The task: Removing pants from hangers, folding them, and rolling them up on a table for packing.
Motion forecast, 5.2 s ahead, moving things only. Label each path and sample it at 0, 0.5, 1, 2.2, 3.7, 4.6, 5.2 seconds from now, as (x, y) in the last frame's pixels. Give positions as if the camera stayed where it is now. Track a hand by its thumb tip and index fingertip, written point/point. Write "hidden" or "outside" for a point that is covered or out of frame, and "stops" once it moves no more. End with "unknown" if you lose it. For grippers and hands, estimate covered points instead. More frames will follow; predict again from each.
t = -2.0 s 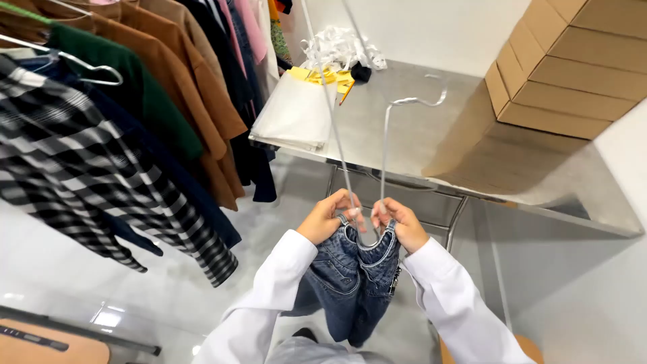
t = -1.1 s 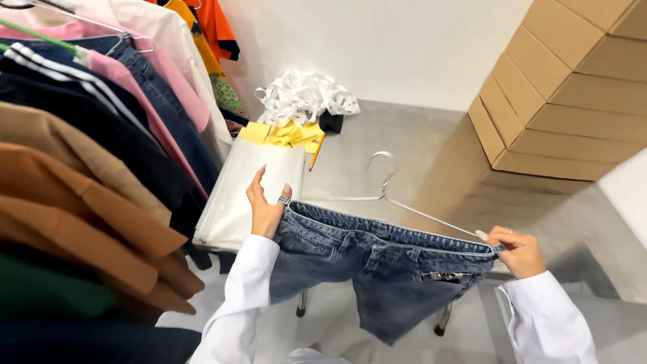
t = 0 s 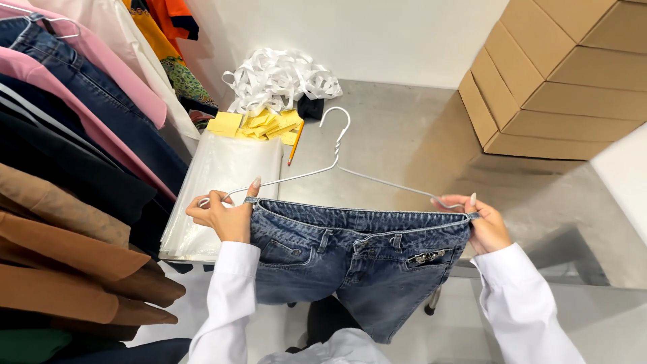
blue denim shorts: (356, 261) (346, 257) (341, 264) (332, 252) (341, 272) outside outside
silver wire hanger: (336, 170) (327, 177) (334, 182) (342, 172) (372, 204) outside outside
left hand: (257, 182)/(227, 205) (250, 187)/(221, 203) (250, 196)/(232, 200) (218, 195)/(232, 197) (255, 239)/(266, 231) outside/(306, 360) outside
right hand: (470, 194)/(445, 199) (434, 218)/(434, 210) (432, 227)/(433, 225) (420, 201)/(404, 197) (441, 216)/(446, 219) (527, 358)/(518, 346) outside

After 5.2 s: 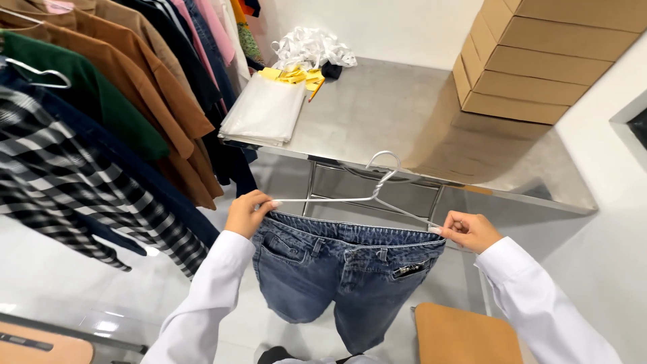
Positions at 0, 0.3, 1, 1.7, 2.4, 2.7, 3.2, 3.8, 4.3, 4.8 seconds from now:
blue denim shorts: (346, 275) (321, 269) (259, 265) (172, 270) (104, 208) (103, 205) (91, 197) (52, 216) stops
silver wire hanger: (374, 199) (325, 196) (120, 204) outside outside outside outside outside hidden hidden
left hand: (277, 201)/(274, 206) (233, 195)/(230, 203) (97, 213)/(87, 221) outside outside outside outside (0, 163)/outside (189, 146)/(187, 144) (284, 133)/(283, 132)
right hand: (438, 233)/(447, 237) (399, 228)/(412, 232) (284, 224)/(302, 233) (141, 202)/(155, 211) outside/(9, 134) outside (13, 130)/(20, 128) (193, 148)/(189, 151) (391, 163)/(386, 164) (456, 168)/(452, 170)

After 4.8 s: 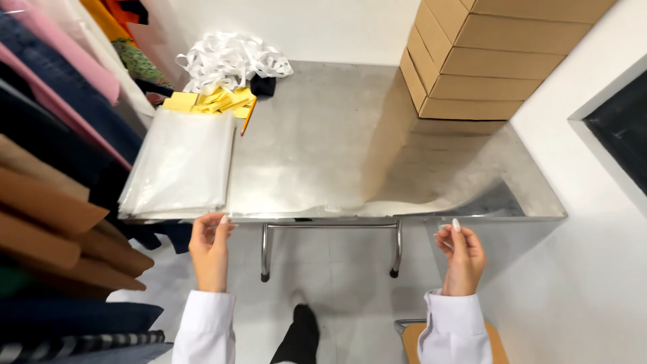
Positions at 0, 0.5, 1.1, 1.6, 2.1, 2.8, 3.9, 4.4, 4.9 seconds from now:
left hand: (226, 219)/(223, 216) (261, 127)/(260, 126) (288, 135)/(277, 126) (296, 142)/(285, 136) stops
right hand: (456, 227)/(451, 227) (439, 145)/(436, 147) (379, 144)/(386, 136) (375, 148)/(376, 137) stops

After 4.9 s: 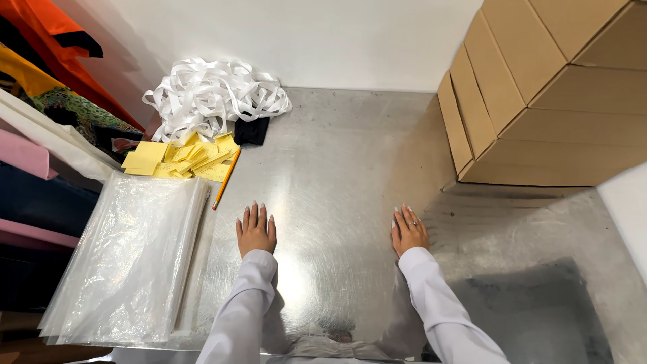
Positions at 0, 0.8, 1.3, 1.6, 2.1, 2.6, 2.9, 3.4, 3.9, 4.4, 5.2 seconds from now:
left hand: (273, 217)/(264, 204) (275, 219)/(267, 205) (272, 222)/(266, 211) (246, 246)/(244, 237) outside outside outside outside outside outside outside
right hand: (394, 226)/(394, 210) (398, 227)/(396, 212) (406, 221)/(402, 212) (439, 239)/(433, 227) outside outside outside outside outside outside outside

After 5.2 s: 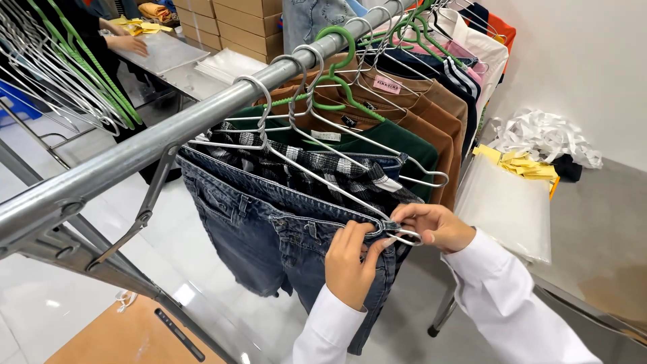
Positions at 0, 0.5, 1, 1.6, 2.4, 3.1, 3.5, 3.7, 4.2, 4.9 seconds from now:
blue denim shorts: (288, 238) (290, 238) (287, 239) (289, 237) (289, 232) (288, 233) (291, 233) (292, 231) (298, 232) (336, 282)
silver wire hanger: (265, 149) (267, 150) (262, 148) (265, 145) (270, 144) (267, 147) (269, 149) (268, 148) (273, 150) (325, 153)
left hand: (384, 238)/(375, 232) (400, 242)/(390, 239) (406, 244)/(389, 246) (407, 241)/(388, 258) (409, 240)/(388, 255) (408, 242)/(383, 266) (409, 246)/(386, 259) (409, 246)/(381, 263) (410, 255)/(384, 264) (460, 280)/(447, 279)
right hand: (428, 238)/(396, 220) (421, 240)/(409, 226) (406, 239)/(414, 232) (402, 242)/(416, 238) (406, 239)/(415, 245) (407, 247)/(415, 239) (404, 252)/(414, 239) (405, 249)/(413, 243) (402, 256)/(409, 243) (426, 272)/(430, 259)

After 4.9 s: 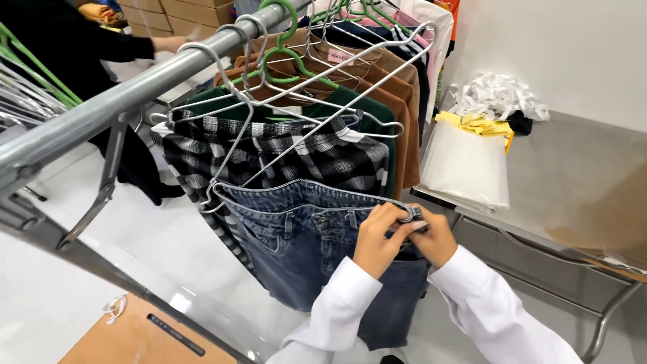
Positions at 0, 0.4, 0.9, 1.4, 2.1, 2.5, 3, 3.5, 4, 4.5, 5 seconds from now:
blue denim shorts: (318, 253) (329, 269) (372, 265) (437, 299) (595, 342) outside (539, 351) outside (608, 353) (604, 253) (621, 218)
left hand: (420, 222)/(409, 224) (341, 227)/(327, 197) (299, 263)/(295, 248) (377, 239)/(371, 230) (608, 300)/(575, 291) (528, 296)/(519, 295) (584, 331)/(555, 318) (576, 345)/(577, 341) (604, 308)/(574, 287) (635, 215)/(602, 207) (639, 171)/(606, 171)
right hand: (395, 226)/(397, 213) (371, 220)/(370, 211) (423, 221)/(428, 212) (549, 326)/(546, 323) (635, 299)/(611, 305) (627, 319)/(603, 324) (579, 335)/(551, 314) (613, 325)/(608, 323) outside outside outside

